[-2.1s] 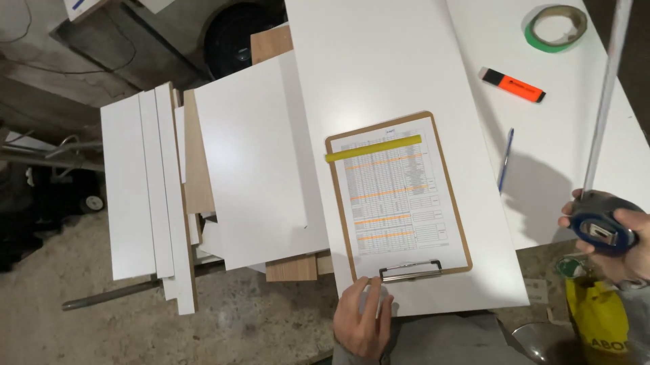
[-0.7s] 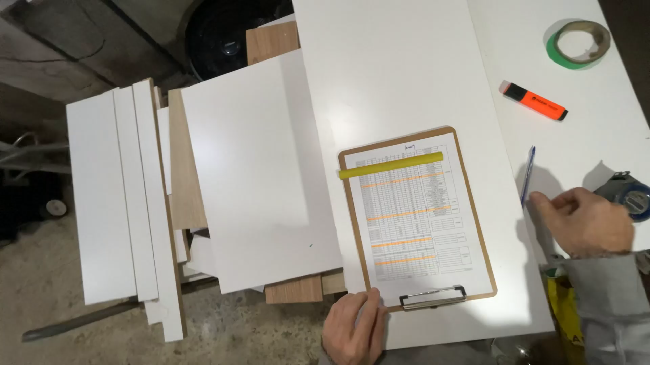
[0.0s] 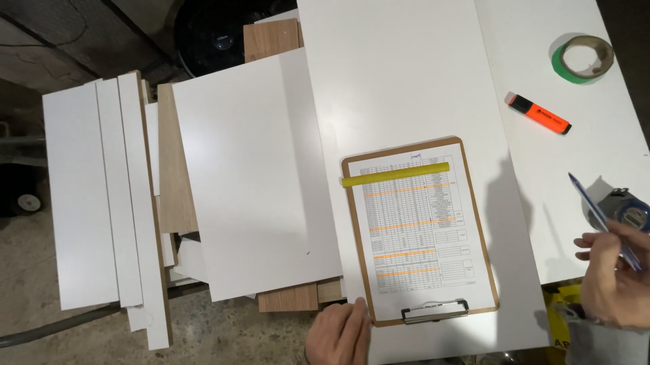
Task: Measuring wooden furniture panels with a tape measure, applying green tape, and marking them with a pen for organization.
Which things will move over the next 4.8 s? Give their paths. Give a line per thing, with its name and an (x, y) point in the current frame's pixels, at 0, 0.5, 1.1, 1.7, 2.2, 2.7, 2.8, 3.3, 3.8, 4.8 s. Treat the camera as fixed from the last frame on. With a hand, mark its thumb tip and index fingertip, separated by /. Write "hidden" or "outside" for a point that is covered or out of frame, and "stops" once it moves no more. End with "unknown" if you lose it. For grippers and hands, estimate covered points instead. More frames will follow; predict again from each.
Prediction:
blue ballpoint pen: (603, 221) (579, 232) (543, 234) (547, 235) (545, 235) (545, 235) (545, 235) (545, 235) (546, 240) (537, 92)
left hand: (367, 317)/(359, 301) (359, 295)/(340, 270) (359, 289)/(342, 263) (351, 292)/(344, 280) (350, 293)/(344, 280) (350, 292)/(344, 278) (350, 292)/(345, 278) (349, 291)/(344, 279) (350, 291)/(345, 281) (321, 279)/(326, 267)
right hand: (607, 241)/(611, 230) (565, 232)/(568, 219) (521, 240)/(534, 222) (513, 239)/(536, 225) (514, 239)/(537, 229) (512, 239)/(534, 230) (513, 238)/(534, 229) (512, 237)/(533, 228) (513, 240)/(532, 229) (473, 198)/(487, 182)

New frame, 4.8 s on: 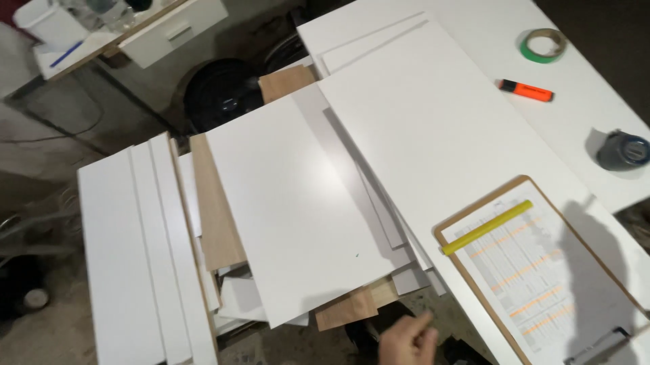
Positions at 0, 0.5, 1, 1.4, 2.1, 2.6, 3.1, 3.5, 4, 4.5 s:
blue ballpoint pen: (591, 110) (569, 57) (502, 52) (392, 196) (412, 226) (417, 169) (432, 203) (429, 220) (417, 223) (409, 215)
roll of green tape: (542, 46) (542, 46) (453, 57) (315, 191) (345, 238) (375, 224) (365, 232) (361, 212) (372, 203) (367, 200)
right hand: (577, 214)/(583, 195) (554, 79)/(556, 65) (472, 87)/(482, 77) (362, 231)/(366, 211) (372, 275)/(374, 239) (391, 223)/(391, 186) (381, 251)/(389, 219) (357, 253)/(376, 227) (356, 239)/(368, 224) (357, 237)/(368, 210)

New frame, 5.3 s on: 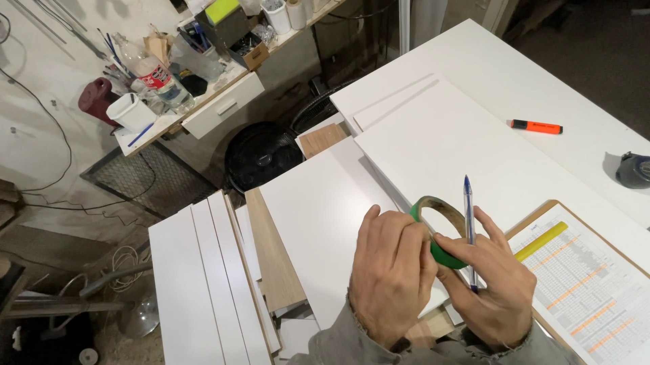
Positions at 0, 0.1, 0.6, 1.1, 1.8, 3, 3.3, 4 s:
blue ballpoint pen: (470, 233) (457, 231) (460, 217) (467, 195) (475, 184) (543, 163) (536, 140) (427, 107)
roll of green tape: (440, 231) (429, 233) (434, 230) (448, 222) (455, 221) (509, 197) (537, 166) (537, 166)
strip of green tape: hidden hidden hidden (412, 219) (432, 217) (440, 189) (458, 172) (401, 143)
left hand: (426, 243)/(421, 233) (418, 233)/(412, 228) (402, 220)/(392, 208) (399, 213)/(394, 221) (412, 212)/(410, 222) (440, 209)/(434, 215) (428, 179)/(426, 185) (382, 152)/(390, 157)
right hand: (434, 261)/(438, 236) (425, 268)/(429, 234) (440, 251)/(441, 240) (447, 222)/(456, 225) (459, 210)/(457, 210) (520, 181)/(517, 184) (517, 160)/(508, 161) (416, 130)/(420, 133)

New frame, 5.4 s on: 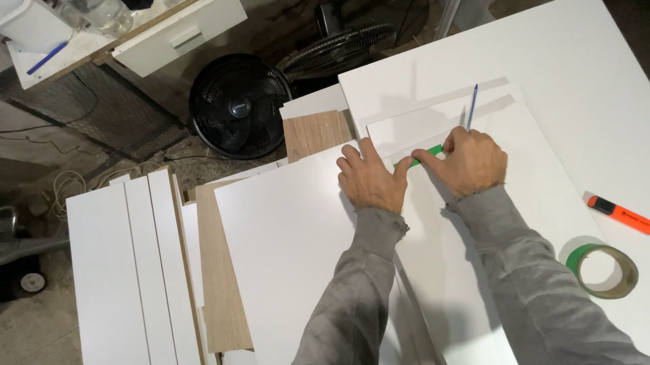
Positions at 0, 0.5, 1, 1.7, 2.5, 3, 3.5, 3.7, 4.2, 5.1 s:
blue ballpoint pen: (471, 113) (502, 110) (505, 130) (451, 176) (448, 179) (449, 178) stops
left hand: (405, 158)/(368, 156) (337, 154)/(340, 150) (316, 192)/(299, 174) stops
right hand: (420, 155)/(455, 154) (454, 140)/(470, 142) (469, 141)/(477, 128) (420, 168)/(417, 163) (412, 170)/(410, 164) (413, 170)/(412, 164) (415, 169)/(414, 163) stops

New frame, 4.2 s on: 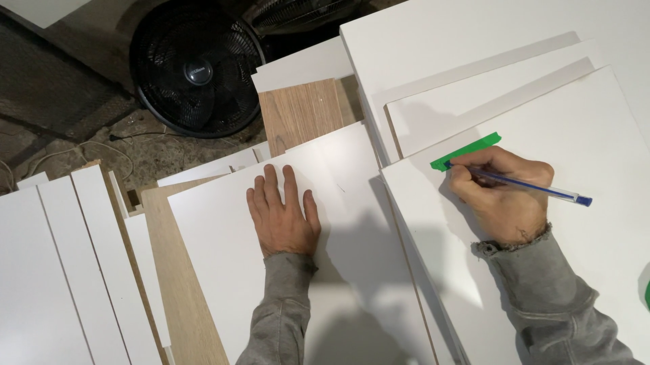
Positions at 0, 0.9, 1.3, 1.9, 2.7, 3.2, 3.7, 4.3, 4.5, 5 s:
blue ballpoint pen: (518, 182) (520, 183) (521, 183) (522, 182) (526, 183) (537, 176) (535, 177) (543, 177) stops
right hand: (459, 168)/(457, 159) (461, 165)/(460, 157) (461, 164)/(460, 158) (462, 164)/(461, 157) (465, 161)/(463, 157) (474, 160)/(472, 153) (473, 157)/(472, 152) (480, 156)/(476, 153) stops

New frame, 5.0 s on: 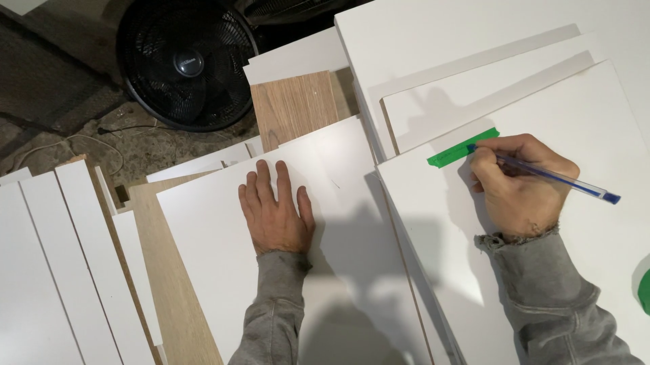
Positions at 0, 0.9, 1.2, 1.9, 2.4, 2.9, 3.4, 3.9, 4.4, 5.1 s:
blue ballpoint pen: (543, 173) (547, 170) (563, 169) (554, 163) (552, 163) (547, 163) (554, 160) (557, 159) (522, 224) (594, 293)
left hand: (301, 191)/(279, 165) (301, 192)/(279, 165) (301, 192)/(279, 165) (301, 191)/(280, 164) (299, 190)/(279, 164) (300, 191)/(280, 165) (301, 189)/(279, 163) (301, 189)/(280, 163) (303, 188)/(284, 163) outside
right hand: (481, 148)/(478, 148) (487, 146)/(482, 147) (500, 143)/(492, 144) (489, 151)/(489, 145) (483, 154)/(483, 149) (480, 155)/(479, 149) (484, 152)/(484, 149) (488, 149)/(488, 147) (494, 241)/(503, 247) outside

